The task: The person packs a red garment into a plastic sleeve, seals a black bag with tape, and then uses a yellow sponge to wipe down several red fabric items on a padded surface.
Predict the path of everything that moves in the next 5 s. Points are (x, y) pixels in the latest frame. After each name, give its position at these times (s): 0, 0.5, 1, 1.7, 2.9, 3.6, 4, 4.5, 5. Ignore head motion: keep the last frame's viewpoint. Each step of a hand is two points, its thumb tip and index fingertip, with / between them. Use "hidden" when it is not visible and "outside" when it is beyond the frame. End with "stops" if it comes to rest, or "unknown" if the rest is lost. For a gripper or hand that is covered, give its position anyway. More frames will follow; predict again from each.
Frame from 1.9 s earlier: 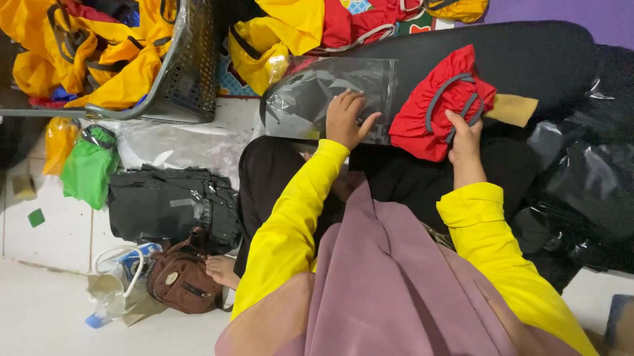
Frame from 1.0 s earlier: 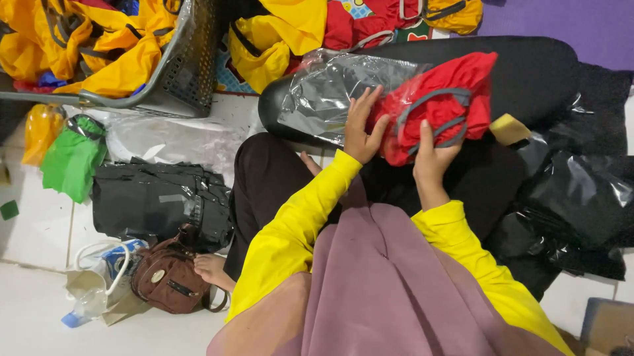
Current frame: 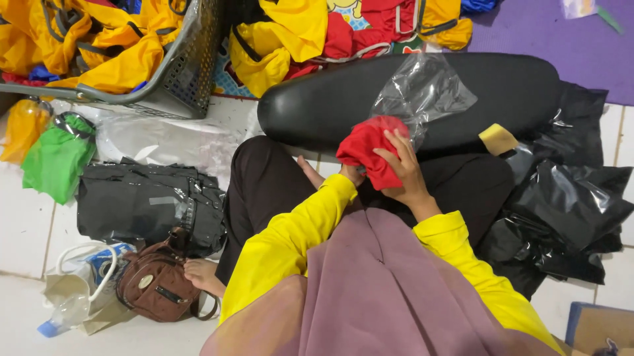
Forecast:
red fabric cover with gray trim: (376, 148) (378, 145) (381, 132) (387, 117) (405, 121) (403, 124) (402, 111) (403, 101) (401, 96)
clear plastic sleeve: (418, 99) (414, 97) (409, 92) (406, 86) (419, 94) (407, 101) (405, 97) (403, 91) (400, 92)
left hand: (364, 115)/(359, 90) (350, 124)/(359, 114) (353, 123)/(360, 114) (353, 124)/(364, 120) (366, 134)/(370, 126) (391, 155)/(385, 152) (390, 151)/(390, 150) (388, 145)/(387, 149) (385, 127)/(387, 118)
right hand: (373, 171)/(373, 147) (386, 165)/(374, 150) (377, 155)/(369, 116) (375, 136)/(373, 114) (383, 151)/(392, 135) (395, 160)/(393, 145) (402, 161)/(393, 129) (383, 154)/(394, 123) (387, 162)/(406, 128)

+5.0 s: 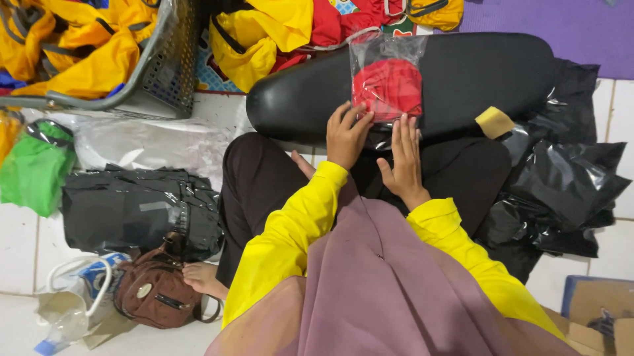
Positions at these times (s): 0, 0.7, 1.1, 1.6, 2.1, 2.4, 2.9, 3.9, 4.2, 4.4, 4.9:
red fabric cover with gray trim: (387, 89) (378, 98) (375, 76) (371, 69) (364, 70) (364, 70) (355, 74) (350, 85) (355, 97) stops
clear plastic sleeve: (386, 84) (380, 88) (376, 90) (376, 88) (386, 97) (375, 95) (373, 95) (366, 101) stops
left hand: (372, 121)/(374, 113) (383, 140)/(395, 131) (385, 142)/(400, 129) (390, 142)/(396, 136) (341, 117)/(352, 104) (354, 117)/(362, 112) (347, 123)/(352, 119) (344, 122)/(340, 120) (340, 118)/(336, 122) (334, 107)/(330, 117) (334, 102)/(327, 112)
right hand: (375, 159)/(394, 123) (374, 153)/(366, 136) (366, 133)/(360, 117) (368, 135)/(361, 119) (425, 158)/(417, 150) (413, 114)/(414, 99) (409, 113)/(406, 109) (404, 126)/(405, 126) (410, 109)/(405, 117) (398, 103)/(395, 108) (401, 92)/(392, 107)

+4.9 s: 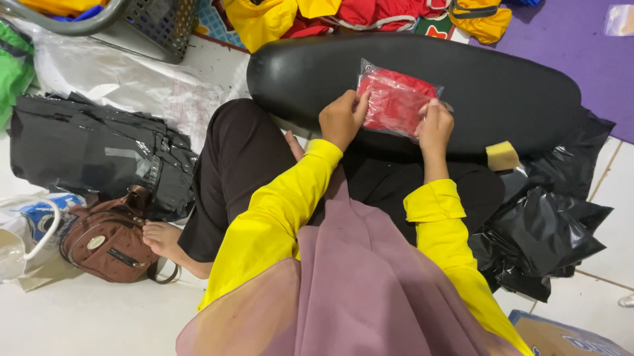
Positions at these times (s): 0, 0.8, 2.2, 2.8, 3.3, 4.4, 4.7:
red fabric cover with gray trim: (396, 101) (398, 95) (388, 100) (387, 99) (395, 117) (418, 100) (413, 100)
clear plastic sleeve: (396, 101) (399, 95) (387, 100) (385, 99) (395, 117) (418, 100) (412, 98)
black plastic mailer bag: (103, 150) (103, 150) (125, 162) (213, 98) (307, 56) (311, 54) (317, 59)
left hand: (368, 96)/(357, 105) (391, 122)/(400, 96) (152, 183)/(151, 179) (276, 98)/(262, 76) (339, 106)/(338, 97) (349, 118)/(348, 103) (374, 176)/(355, 171)
right hand: (434, 103)/(419, 116) (371, 129)/(376, 98) (406, 99)/(413, 80) (406, 98)/(413, 78) (406, 118)/(417, 106) (439, 98)/(443, 76) (425, 97)/(436, 77)

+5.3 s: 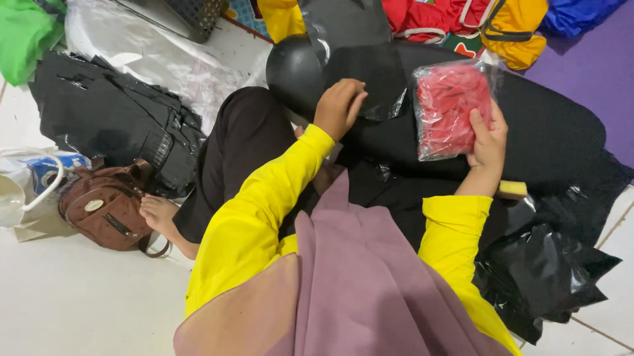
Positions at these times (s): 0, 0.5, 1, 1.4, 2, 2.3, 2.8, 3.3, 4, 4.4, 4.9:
red fabric cover with gray trim: (452, 109) (461, 110) (441, 114) (480, 109) (480, 104) (483, 101) (443, 113) (439, 132) (407, 138) (402, 139) (400, 133)
clear plastic sleeve: (452, 109) (461, 110) (441, 114) (481, 109) (480, 104) (483, 101) (444, 113) (439, 131) (407, 138) (402, 139) (400, 133)
black plastic mailer bag: (357, 54) (350, 38) (354, 36) (439, 24) (373, 57) (377, 57) (382, 58) (403, 67) (409, 65) (414, 81) (422, 75)
left hand: (365, 95)/(362, 96) (354, 89)/(352, 84) (355, 89)/(375, 81) (416, 79)/(432, 69) (358, 112)/(332, 88) (372, 127)/(375, 113) (341, 76)/(345, 61) (365, 92)/(361, 101) (367, 109)/(384, 89) (381, 125)/(394, 101) (384, 127)/(404, 108)
right hand: (472, 109)/(483, 91) (482, 112)/(493, 92) (460, 117)/(474, 92) (502, 116)/(509, 95) (498, 110)/(510, 92) (503, 106)/(515, 90) (458, 121)/(474, 101) (450, 147)/(471, 124) (420, 160)/(432, 139) (405, 151)/(401, 140) (398, 132)/(401, 113)

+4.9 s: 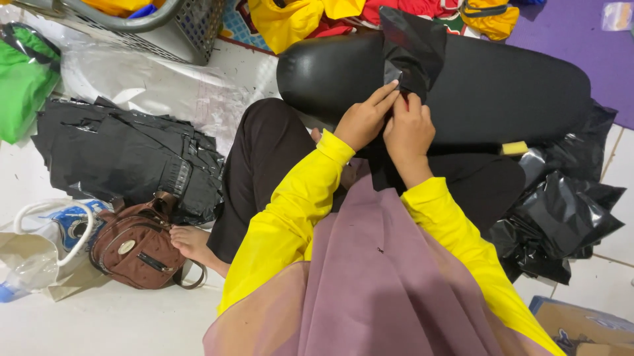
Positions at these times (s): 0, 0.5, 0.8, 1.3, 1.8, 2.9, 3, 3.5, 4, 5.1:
red fabric cover with gray trim: (399, 115) (395, 111) (397, 96) hidden hidden hidden hidden hidden hidden hidden
clear plastic sleeve: (399, 115) (395, 111) (397, 96) hidden hidden hidden hidden hidden hidden hidden
black plastic mailer bag: (412, 54) (408, 52) (395, 39) (386, 41) (376, 48) (456, 151) (472, 115) (426, 118) (417, 105) (420, 91)
left hand: (382, 112)/(399, 90) (370, 109)/(389, 82) (364, 108)/(384, 81) (366, 113)/(380, 81) (369, 107)/(368, 76) (423, 143)/(422, 133) (429, 115)/(434, 106) (381, 128)/(397, 128) (371, 127)/(402, 120) (419, 120)/(435, 95)
right hand: (395, 116)/(396, 96) (383, 141)/(383, 124) (398, 109)/(388, 92) (386, 92)/(388, 95) (376, 93)/(382, 98) (481, 155)/(493, 151) (507, 122)/(510, 122) (449, 158)/(442, 154) (430, 153)/(415, 133) (414, 117)/(419, 128)

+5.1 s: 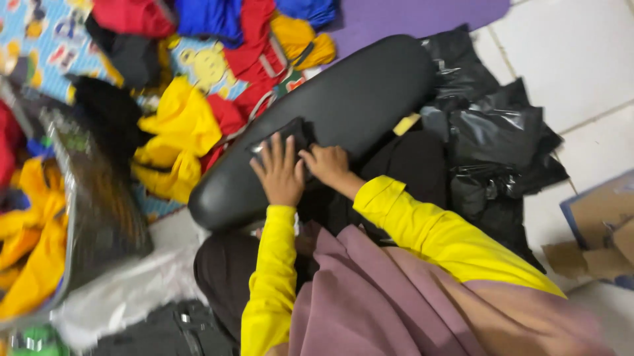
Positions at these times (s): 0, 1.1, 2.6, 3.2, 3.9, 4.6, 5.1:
black plastic mailer bag: (283, 140) (286, 136) (353, 144) (427, 117) hidden hidden hidden
yellow fabric cover: (183, 119) (183, 119) (183, 119) (183, 119) (183, 119) (153, 104) (148, 144)
red fabric cover with light trim: (228, 121) (228, 121) (228, 121) (228, 121) (228, 121) (215, 99) (185, 78)
left hand: (299, 161)/(290, 138) (300, 156)/(290, 131) (317, 178)/(317, 162) (250, 195)/(241, 182) (207, 116)/(152, 109) (130, 132)/(158, 128) (244, 131)/(184, 120)
right hand: (303, 155)/(317, 156) (278, 153)/(273, 120) (369, 159)/(375, 137) (424, 143)/(421, 114) (230, 108)/(234, 93) (231, 85)/(231, 80) (208, 78)/(193, 37)

